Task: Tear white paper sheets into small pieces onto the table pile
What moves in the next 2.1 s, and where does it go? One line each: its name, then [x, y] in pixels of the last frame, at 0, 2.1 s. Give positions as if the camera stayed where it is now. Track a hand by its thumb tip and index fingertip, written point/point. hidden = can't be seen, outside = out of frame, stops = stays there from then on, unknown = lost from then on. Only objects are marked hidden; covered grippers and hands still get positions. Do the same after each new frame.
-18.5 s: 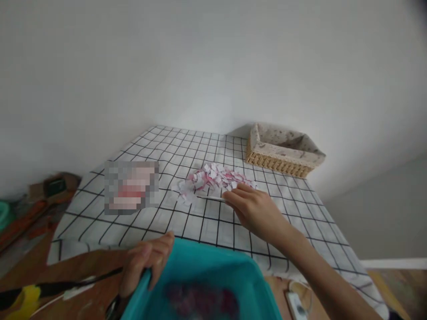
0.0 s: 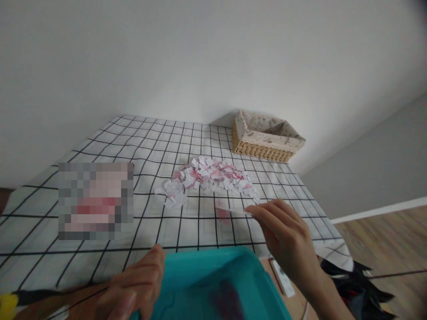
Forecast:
teal plastic basin: [207, 289] [210, 278]
white paper sheet: [234, 210] [225, 191]
left hand: [128, 289]/outside [136, 275]/outside
right hand: [263, 215]/[247, 214] [232, 205]/[226, 199]

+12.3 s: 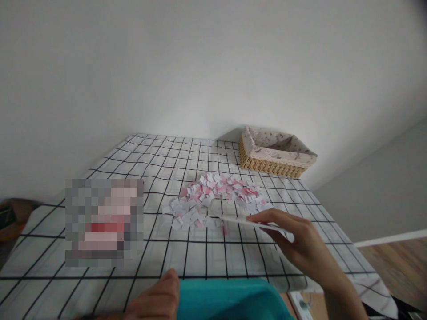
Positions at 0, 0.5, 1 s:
white paper sheet: [250, 223] [245, 225] [264, 238]
right hand: [266, 229]/[250, 227] [264, 235]/[250, 230] [275, 250]/[271, 244]

